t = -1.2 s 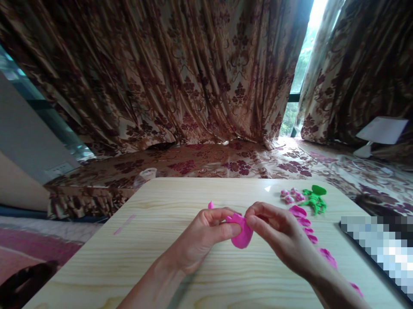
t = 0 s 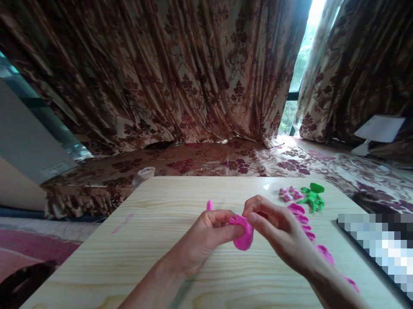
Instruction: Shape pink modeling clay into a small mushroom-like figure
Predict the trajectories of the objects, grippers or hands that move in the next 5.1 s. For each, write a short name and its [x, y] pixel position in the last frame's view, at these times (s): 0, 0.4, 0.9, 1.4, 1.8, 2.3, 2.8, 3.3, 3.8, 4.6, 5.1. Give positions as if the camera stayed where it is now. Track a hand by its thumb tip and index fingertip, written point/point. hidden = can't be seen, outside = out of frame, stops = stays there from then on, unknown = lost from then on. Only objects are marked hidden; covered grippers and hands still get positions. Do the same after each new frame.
pink clay mushroom cap: [243, 233] [244, 238] [241, 232] [238, 230] [236, 231] [232, 230] [234, 228] [236, 235] [238, 228] [243, 229] [242, 237]
left hand: [246, 230]/[248, 233] [248, 236]/[249, 235] [242, 227]/[247, 230] [239, 221]/[244, 228] [238, 222]/[242, 227] [236, 212]/[240, 227] [230, 206]/[236, 216] [238, 215]/[242, 231] [240, 221]/[244, 223] [238, 221]/[238, 228] [244, 229]/[243, 242]
right hand: [248, 214]/[249, 225] [251, 208]/[247, 223] [248, 212]/[246, 222] [245, 217]/[242, 221] [245, 218]/[240, 221] [243, 223]/[241, 229] [242, 223]/[241, 230] [242, 220]/[242, 230] [245, 217]/[238, 215] [248, 211]/[242, 214] [243, 219]/[244, 230]

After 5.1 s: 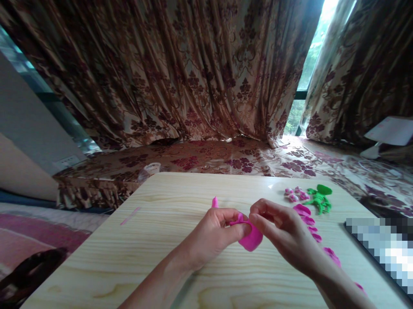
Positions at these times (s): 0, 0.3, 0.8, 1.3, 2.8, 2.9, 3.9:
pink clay mushroom cap: [250, 234] [250, 234] [246, 226] [247, 233] [247, 231] [245, 231] [240, 228]
left hand: [252, 226]/[252, 239] [253, 227]/[253, 238] [247, 217]/[251, 224] [251, 231]/[251, 240] [246, 217]/[253, 225] [245, 215]/[252, 226] [245, 212]/[249, 221]

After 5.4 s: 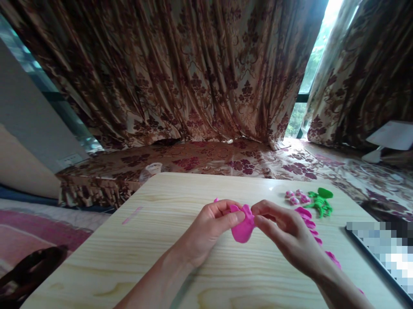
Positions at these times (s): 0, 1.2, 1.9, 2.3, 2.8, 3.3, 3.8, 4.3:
pink clay mushroom cap: [243, 226] [249, 235] [247, 229] [244, 225] [248, 229] stops
left hand: [246, 213]/[248, 217] [254, 229]/[252, 237] [247, 221]/[252, 225] [244, 213]/[248, 222] [249, 225]/[252, 228] [247, 220]/[250, 222] [246, 215]/[251, 218] [250, 226]/[254, 231]

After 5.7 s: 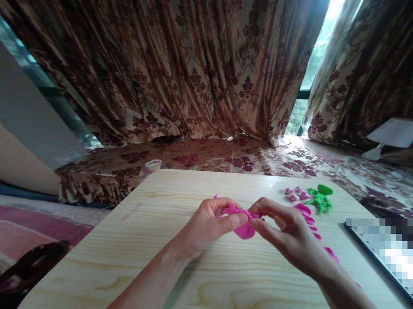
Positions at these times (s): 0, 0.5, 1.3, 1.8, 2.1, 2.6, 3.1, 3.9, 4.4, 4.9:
pink clay mushroom cap: [244, 223] [242, 224] [247, 227] [249, 224] [249, 224] [250, 227] [249, 222] [251, 214] [254, 212] [239, 201]
left hand: [248, 218]/[248, 221] [246, 214]/[247, 220] [254, 227]/[254, 233] [251, 224]/[250, 225] [250, 224]/[252, 222] [245, 216]/[250, 219] [244, 217]/[250, 217] [240, 205]/[252, 204] [237, 201]/[251, 204] [231, 186]/[234, 178]
right hand: [251, 221]/[250, 227] [252, 219]/[249, 222] [253, 215]/[253, 222] [262, 204]/[253, 214] [258, 212]/[255, 223] [259, 211]/[257, 222] [263, 201]/[248, 202] [263, 199]/[253, 190] [266, 197]/[256, 183] [255, 193]/[248, 176]

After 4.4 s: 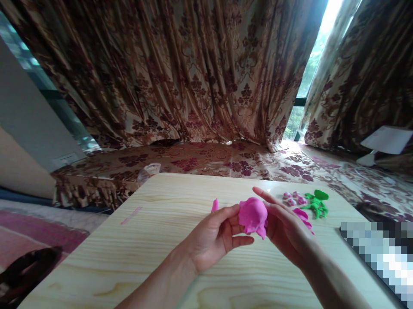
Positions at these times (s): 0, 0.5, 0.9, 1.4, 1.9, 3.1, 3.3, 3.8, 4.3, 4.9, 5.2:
pink clay mushroom cap: [253, 216] [239, 205] [215, 189] [213, 205] [219, 194] [248, 217] [250, 217] [247, 218] [245, 214] [247, 216] [248, 219]
left hand: [237, 205]/[250, 208] [231, 191]/[234, 183] [214, 181]/[215, 179] [214, 193]/[213, 195] [215, 182]/[219, 175] [240, 203]/[251, 200] [244, 209]/[252, 204] [245, 211]/[251, 206] [239, 208]/[246, 201] [245, 213]/[250, 206] [248, 216]/[253, 211]
right hand: [264, 202]/[255, 188] [254, 197]/[247, 181] [222, 184]/[221, 177] [221, 191]/[218, 191] [229, 183]/[225, 174] [259, 208]/[255, 218] [258, 210]/[255, 218] [257, 207]/[255, 218] stops

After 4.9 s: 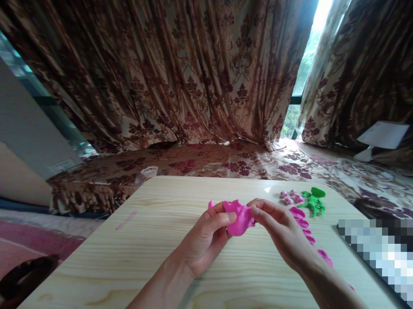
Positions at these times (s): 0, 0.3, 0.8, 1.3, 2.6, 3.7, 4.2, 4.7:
pink clay mushroom cap: [239, 218] [240, 221] [240, 220] [242, 228] [239, 226] [240, 234] [242, 226] [241, 228]
left hand: [237, 216]/[242, 208] [240, 218]/[245, 212] [240, 216]/[246, 211] [248, 227]/[249, 227] [241, 220]/[244, 220] [249, 232]/[248, 234] [246, 225]/[246, 216] [244, 228]/[246, 228]
right hand: [252, 208]/[248, 218] [251, 207]/[249, 219] [254, 205]/[251, 215] [247, 215]/[244, 215] [253, 206]/[246, 216] [245, 218]/[245, 225] [249, 212]/[249, 218] [254, 204]/[248, 209]

